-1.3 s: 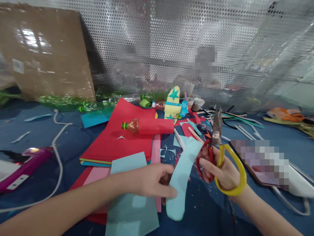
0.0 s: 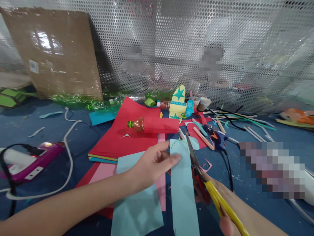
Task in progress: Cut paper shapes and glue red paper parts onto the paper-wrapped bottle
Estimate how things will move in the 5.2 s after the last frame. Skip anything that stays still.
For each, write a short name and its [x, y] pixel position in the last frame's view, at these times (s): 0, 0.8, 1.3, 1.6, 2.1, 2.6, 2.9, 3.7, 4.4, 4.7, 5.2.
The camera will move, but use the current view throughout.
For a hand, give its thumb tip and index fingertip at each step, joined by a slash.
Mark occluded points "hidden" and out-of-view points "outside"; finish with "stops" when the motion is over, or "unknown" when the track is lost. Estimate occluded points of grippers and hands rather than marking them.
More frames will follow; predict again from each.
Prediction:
long light blue paper strip: [183, 187] [184, 186] [190, 186] [190, 186] [190, 186] [171, 182] stops
left hand: [185, 156]/[182, 160] [183, 154]/[180, 160] [186, 158]/[179, 161] [187, 159]/[181, 162] [187, 158]/[181, 160] [178, 146]/[176, 159] [178, 147]/[176, 161] [179, 150]/[184, 163] [179, 149]/[184, 162] [179, 149]/[183, 162] [181, 149]/[182, 165]
right hand: [221, 228]/[192, 169] [224, 224]/[188, 175] [224, 221]/[192, 196] [223, 223]/[191, 195] [221, 217]/[193, 197] [224, 224]/[199, 201] [220, 226]/[196, 196] [219, 221]/[189, 185] [221, 225]/[192, 189] [221, 224]/[195, 196] [219, 218]/[191, 174]

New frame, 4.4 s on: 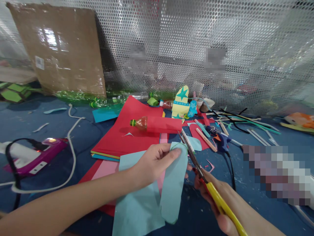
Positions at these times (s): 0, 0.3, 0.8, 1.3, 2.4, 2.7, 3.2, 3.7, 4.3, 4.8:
long light blue paper strip: [174, 182] [173, 181] [172, 181] [173, 182] [165, 176] [164, 175] [162, 175] [159, 170] [162, 173] [162, 173]
left hand: [184, 150]/[188, 162] [184, 149]/[187, 162] [185, 149]/[186, 165] [185, 152]/[186, 163] [185, 150]/[187, 163] [186, 149]/[187, 163] [184, 148]/[185, 163] [180, 147]/[179, 162] [186, 155]/[182, 171] [185, 156]/[183, 172]
right hand: [226, 228]/[194, 190] [227, 227]/[198, 197] [223, 221]/[194, 174] [226, 220]/[197, 173] [230, 227]/[204, 201] [231, 227]/[203, 202] [225, 228]/[202, 203] [233, 231]/[200, 193] [228, 232]/[191, 180] [232, 231]/[196, 181]

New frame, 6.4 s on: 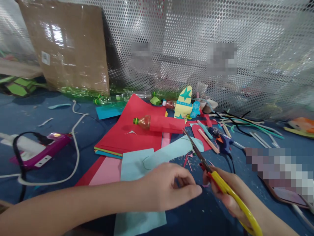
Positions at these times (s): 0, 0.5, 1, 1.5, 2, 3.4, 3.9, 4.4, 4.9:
scissors with yellow and red handles: [210, 172] [209, 180] [207, 180] [207, 180] [207, 180] hidden [210, 161] [205, 160] [208, 155]
long light blue paper strip: [168, 153] [161, 141] [158, 140] [159, 141] [159, 140] [163, 132] [173, 140] [187, 167] [188, 174]
left hand: [201, 183]/[193, 189] [183, 145]/[186, 158] [188, 149]/[189, 157] [189, 150]/[191, 159] [190, 150]/[190, 158] [183, 147]/[185, 153] [191, 161]/[188, 143] [198, 197]/[193, 175] [199, 199]/[194, 182]
right hand: [229, 202]/[207, 189] [240, 225]/[200, 194] [221, 223]/[196, 174] unknown

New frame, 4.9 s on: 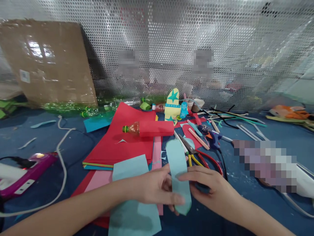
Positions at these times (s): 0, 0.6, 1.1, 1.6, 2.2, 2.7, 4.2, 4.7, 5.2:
long light blue paper strip: [179, 176] [181, 175] [179, 174] [179, 172] [180, 173] [181, 172] [179, 182] [177, 183] [177, 184]
left hand: [187, 199]/[186, 183] [181, 170]/[171, 178] [178, 171]/[174, 154] [179, 174]/[181, 168] [179, 174]/[183, 170] [180, 177]/[186, 176] [174, 175]/[176, 177] [175, 174]/[173, 177] [175, 175]/[174, 180]
right hand: [192, 182]/[178, 182] [186, 177]/[182, 165] [185, 174]/[181, 165] [189, 173]/[185, 168] [189, 172]/[186, 170] [190, 175]/[185, 175] [183, 173]/[178, 176] [183, 173]/[181, 178] [182, 175]/[180, 181]

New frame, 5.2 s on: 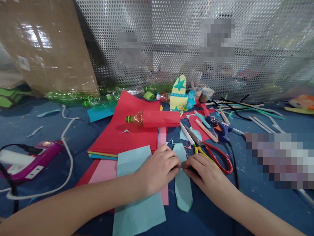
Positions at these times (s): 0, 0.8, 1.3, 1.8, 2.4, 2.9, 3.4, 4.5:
long light blue paper strip: [183, 177] [186, 170] [188, 170] [189, 178] stops
bottle wrapped in red paper: [154, 119] [154, 119] [152, 118] [156, 114] [162, 121] [162, 120] [165, 124] [162, 120]
small light blue paper piece: [193, 134] [193, 134] [193, 134] [193, 134] [198, 126] [166, 134] [165, 141] [167, 139]
left hand: [180, 167]/[179, 171] [170, 144]/[170, 147] [147, 127]/[148, 110] [151, 125]/[147, 109] [156, 132]/[149, 114] [157, 135]/[154, 115] [159, 144]/[159, 116] [157, 129]/[154, 115]
right hand: [187, 167]/[185, 173] [192, 159]/[189, 164] [192, 159]/[185, 163] [204, 141]/[197, 133] [197, 117]/[196, 115] [175, 135]/[169, 130] [170, 144]/[165, 134] [178, 137]/[172, 130]

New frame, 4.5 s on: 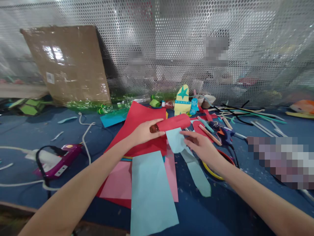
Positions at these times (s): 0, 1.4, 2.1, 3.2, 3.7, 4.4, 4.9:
bottle wrapped in red paper: [170, 125] [154, 118] stops
small light blue paper piece: [176, 140] [194, 136] [191, 121] stops
large light blue paper sheet: [152, 191] [152, 191] [172, 156] [173, 158] [179, 164] stops
red paper strip: hidden hidden hidden [193, 107] [186, 134] [175, 155] [177, 149]
left hand: [165, 132]/[162, 120] [160, 178]/[168, 168] [170, 143]/[170, 143] [170, 142]/[171, 142] [177, 138]/[176, 134] [181, 155]/[183, 150] [179, 140]/[182, 142]
right hand: [184, 139]/[179, 133] [199, 135]/[194, 133] [196, 122]/[196, 118] [198, 108]/[198, 103] [194, 123]/[191, 126] [193, 143]/[196, 145] [187, 148]/[182, 145]

